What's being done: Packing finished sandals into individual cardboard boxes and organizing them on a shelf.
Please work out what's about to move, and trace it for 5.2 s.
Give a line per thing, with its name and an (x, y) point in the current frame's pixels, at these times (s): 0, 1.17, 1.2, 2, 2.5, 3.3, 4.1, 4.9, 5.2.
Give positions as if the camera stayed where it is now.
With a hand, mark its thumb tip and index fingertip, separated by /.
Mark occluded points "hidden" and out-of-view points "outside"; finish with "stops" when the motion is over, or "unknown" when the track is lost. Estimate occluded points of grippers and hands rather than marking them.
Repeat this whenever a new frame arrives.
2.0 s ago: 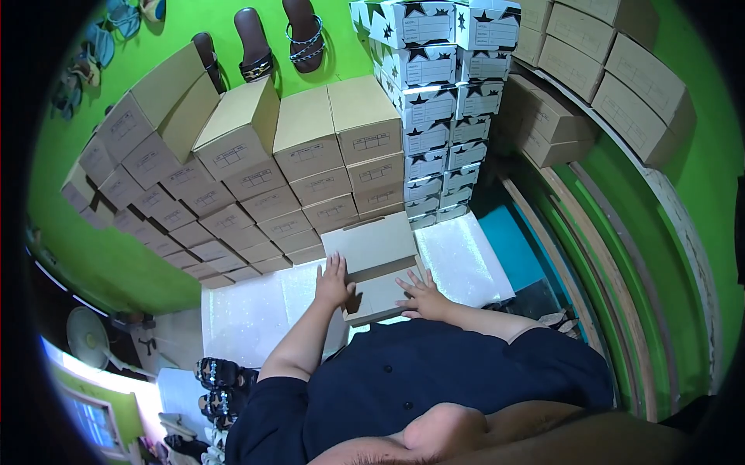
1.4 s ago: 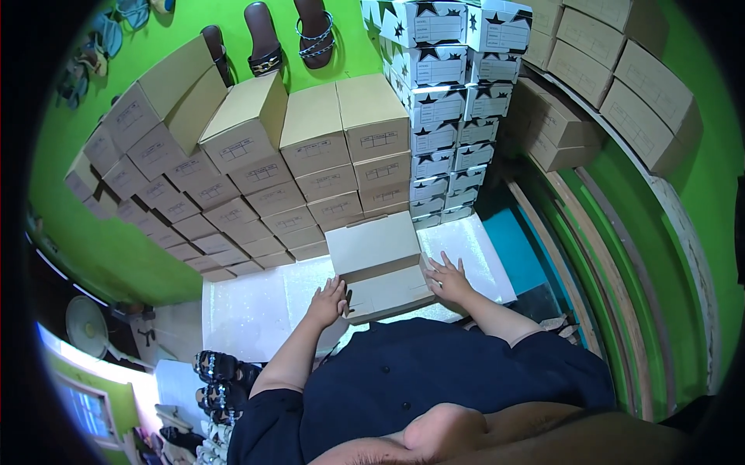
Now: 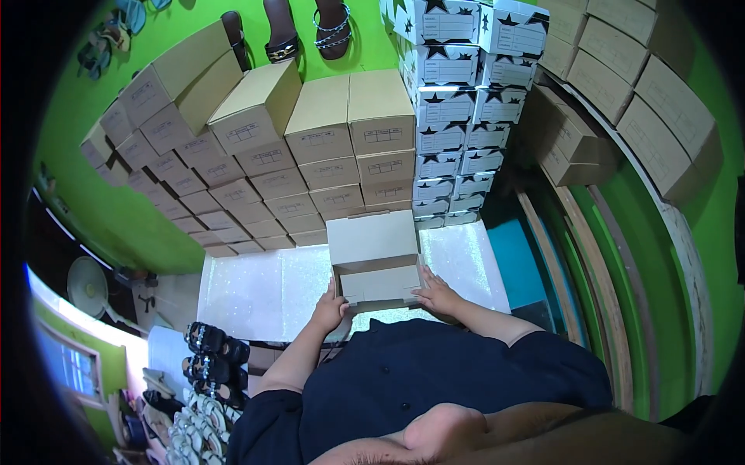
pair of black jeweled sandals: (209, 339) (209, 339) (209, 339) (211, 336) (246, 303) (383, 278) (381, 287) stops
left hand: (347, 307)/(345, 301) (187, 337)/(179, 310) (188, 338)/(181, 311) (205, 349)/(192, 321) (237, 317)/(220, 286) (363, 298)/(343, 265) (368, 299)/(378, 290) stops
right hand: (418, 300)/(412, 292) (264, 342)/(255, 319) (260, 344)/(250, 320) (236, 347)/(225, 313) (281, 326)/(267, 279) (418, 296)/(400, 251) (400, 299)/(383, 288) (394, 299)/(395, 294) (385, 304)/(389, 291)

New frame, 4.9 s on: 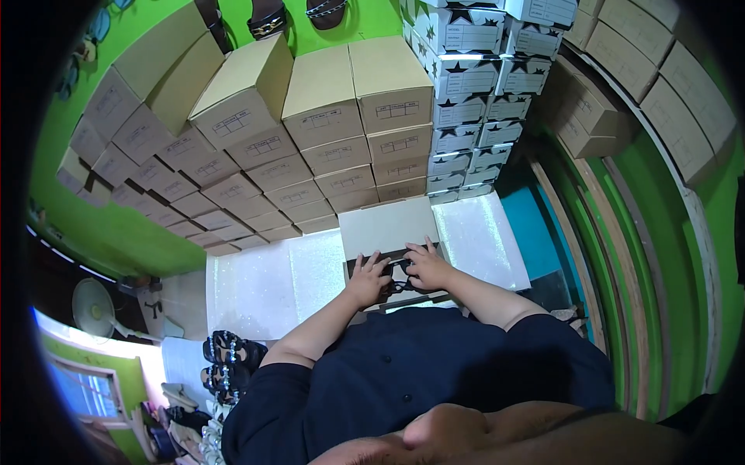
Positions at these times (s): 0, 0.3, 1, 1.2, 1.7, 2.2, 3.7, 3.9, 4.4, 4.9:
brown cardboard shoebox: (392, 250) (392, 250) (392, 250) (392, 258) (390, 256) (389, 254) (397, 268) (396, 269) (393, 270) (372, 263)
left hand: (387, 287)/(388, 280) (390, 286)/(390, 276) (354, 288)/(345, 261) (357, 302)/(342, 269) (363, 307)/(351, 270) (362, 296)/(350, 268) (391, 296)/(382, 262) (391, 297)/(385, 265) (386, 299)/(377, 264) (357, 293)/(347, 262)
right hand: (413, 282)/(414, 275) (404, 287)/(407, 273) (440, 259)/(445, 241) (435, 284)/(443, 249) (430, 291)/(436, 246) (434, 271)/(436, 244) (446, 242)/(432, 237) unknown

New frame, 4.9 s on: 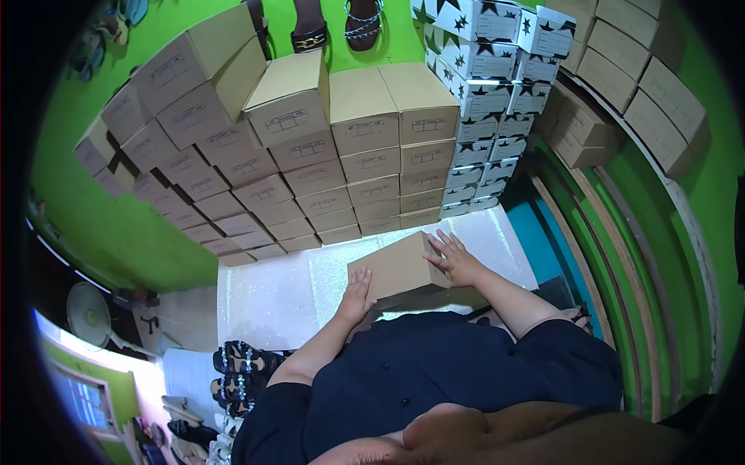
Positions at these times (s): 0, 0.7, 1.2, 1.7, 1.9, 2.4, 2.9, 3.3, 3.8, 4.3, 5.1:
brown cardboard shoebox: (396, 269) (350, 287) (364, 286) (487, 230) (565, 200) (614, 179) (604, 174) stops
left hand: (377, 300)/(369, 271) (358, 319)/(328, 281) (355, 316)/(339, 276) (420, 272)/(416, 227) (444, 254)/(445, 212) (473, 250)/(475, 212) (466, 257)/(467, 222) unknown
right hand: (442, 278)/(422, 254) (376, 307)/(354, 268) (399, 294)/(385, 252) (505, 267)/(520, 222) (567, 243)/(597, 211) (605, 205)/(622, 188) (583, 202)/(604, 177) (583, 201)/(605, 176) (578, 192)/(605, 178) (413, 181)/(409, 148) (343, 141)/(322, 96)

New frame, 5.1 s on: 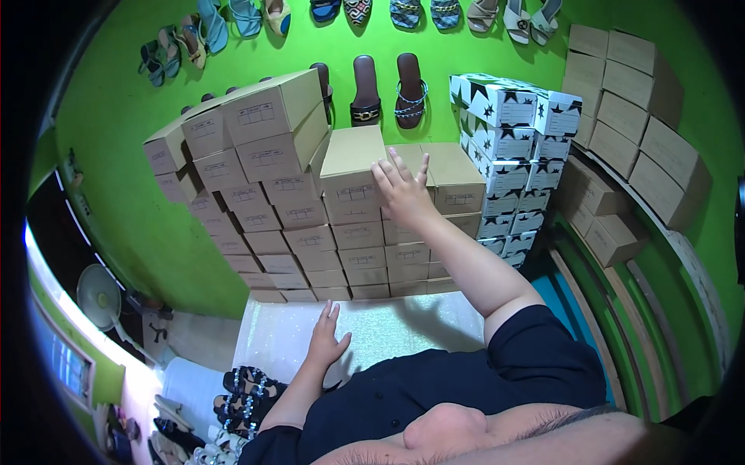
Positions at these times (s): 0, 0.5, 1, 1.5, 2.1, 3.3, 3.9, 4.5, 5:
brown cardboard shoebox: (355, 166) (407, 230) (409, 285) (423, 314) (431, 326) (428, 320) stops
left hand: (348, 335)/(335, 304) (354, 297)/(326, 266) (369, 300)/(353, 281) (392, 348)/(378, 327) (390, 357)/(398, 330) (389, 326)/(373, 301) (389, 343)/(390, 311) (400, 362)/(385, 319) (403, 357)/(394, 339)
right hand: (388, 206)/(376, 165) (469, 265)/(474, 240) (475, 294)/(468, 271) (471, 321)/(462, 290) (484, 334)/(470, 311) (471, 350)/(464, 339) (470, 337)/(468, 327) (467, 347)/(465, 322) (467, 343)/(465, 338)

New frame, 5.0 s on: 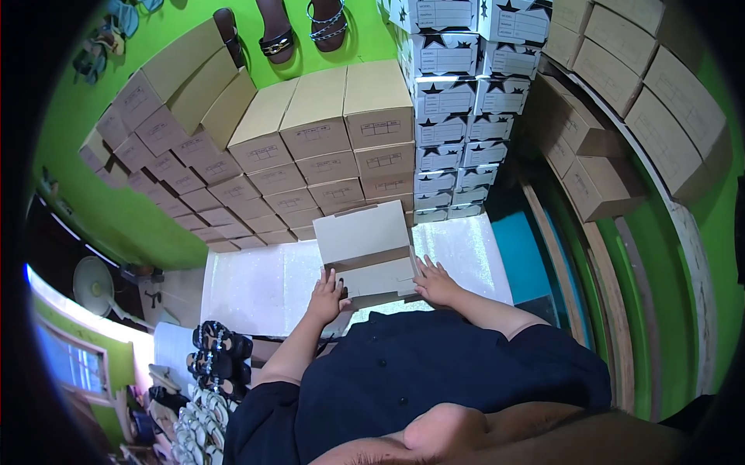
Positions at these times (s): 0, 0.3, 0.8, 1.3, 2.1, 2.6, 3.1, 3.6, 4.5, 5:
pair of black jeweled sandals: (221, 339) (221, 339) (221, 339) (221, 339) (228, 338) (235, 326) (267, 293) (357, 274) (374, 281) (376, 283)
left hand: (349, 302)/(341, 283) (348, 302)/(342, 299) (314, 312)/(310, 290) (240, 320)/(228, 300) (204, 338)/(203, 335) (208, 318)/(210, 319) (235, 288)/(236, 282) (317, 280)/(318, 264) (357, 291)/(347, 272) (370, 286)/(371, 280)
right hand: (417, 289)/(417, 282) (414, 289)/(417, 286) (399, 292)/(403, 282) (333, 320)/(336, 308) (255, 362)/(240, 328) (267, 341)/(248, 308) (304, 315)/(283, 275) (404, 295)/(381, 252) (404, 279)/(388, 265) (388, 287)/(383, 282)

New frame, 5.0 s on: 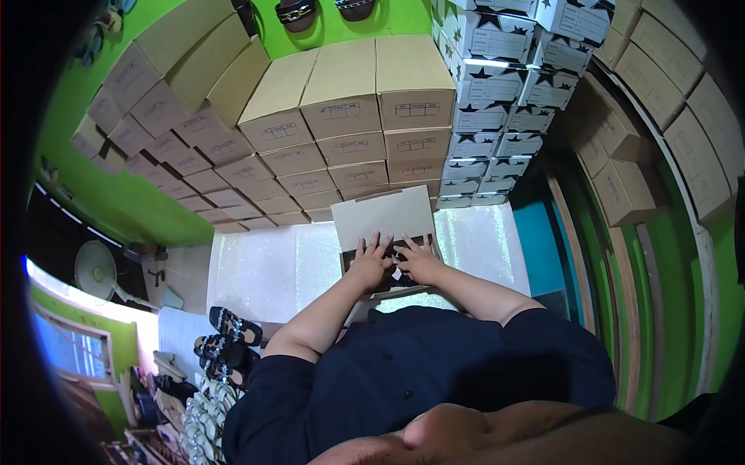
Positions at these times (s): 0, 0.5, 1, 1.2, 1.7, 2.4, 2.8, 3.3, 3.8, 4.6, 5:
brown cardboard shoebox: (388, 238) (388, 238) (388, 238) (385, 250) (377, 254) (377, 254) (377, 254) (377, 254) (377, 254) (380, 260) (378, 263)
left hand: (388, 273)/(390, 267) (379, 274)/(379, 271) (361, 279)/(364, 254) (347, 283)/(343, 249) (368, 290)/(367, 260) (382, 306)/(386, 286) (379, 306)/(383, 296) (375, 297)/(376, 289) (337, 284)/(324, 258) unknown
right hand: (407, 275)/(402, 270) (411, 277)/(410, 274) (429, 255)/(427, 234) (438, 260)/(441, 236) (413, 278)/(401, 266) (396, 274)/(387, 265) (394, 275)/(385, 267) (397, 270)/(391, 268) (434, 269)/(437, 243) (427, 274)/(434, 249) (439, 220)/(420, 223)

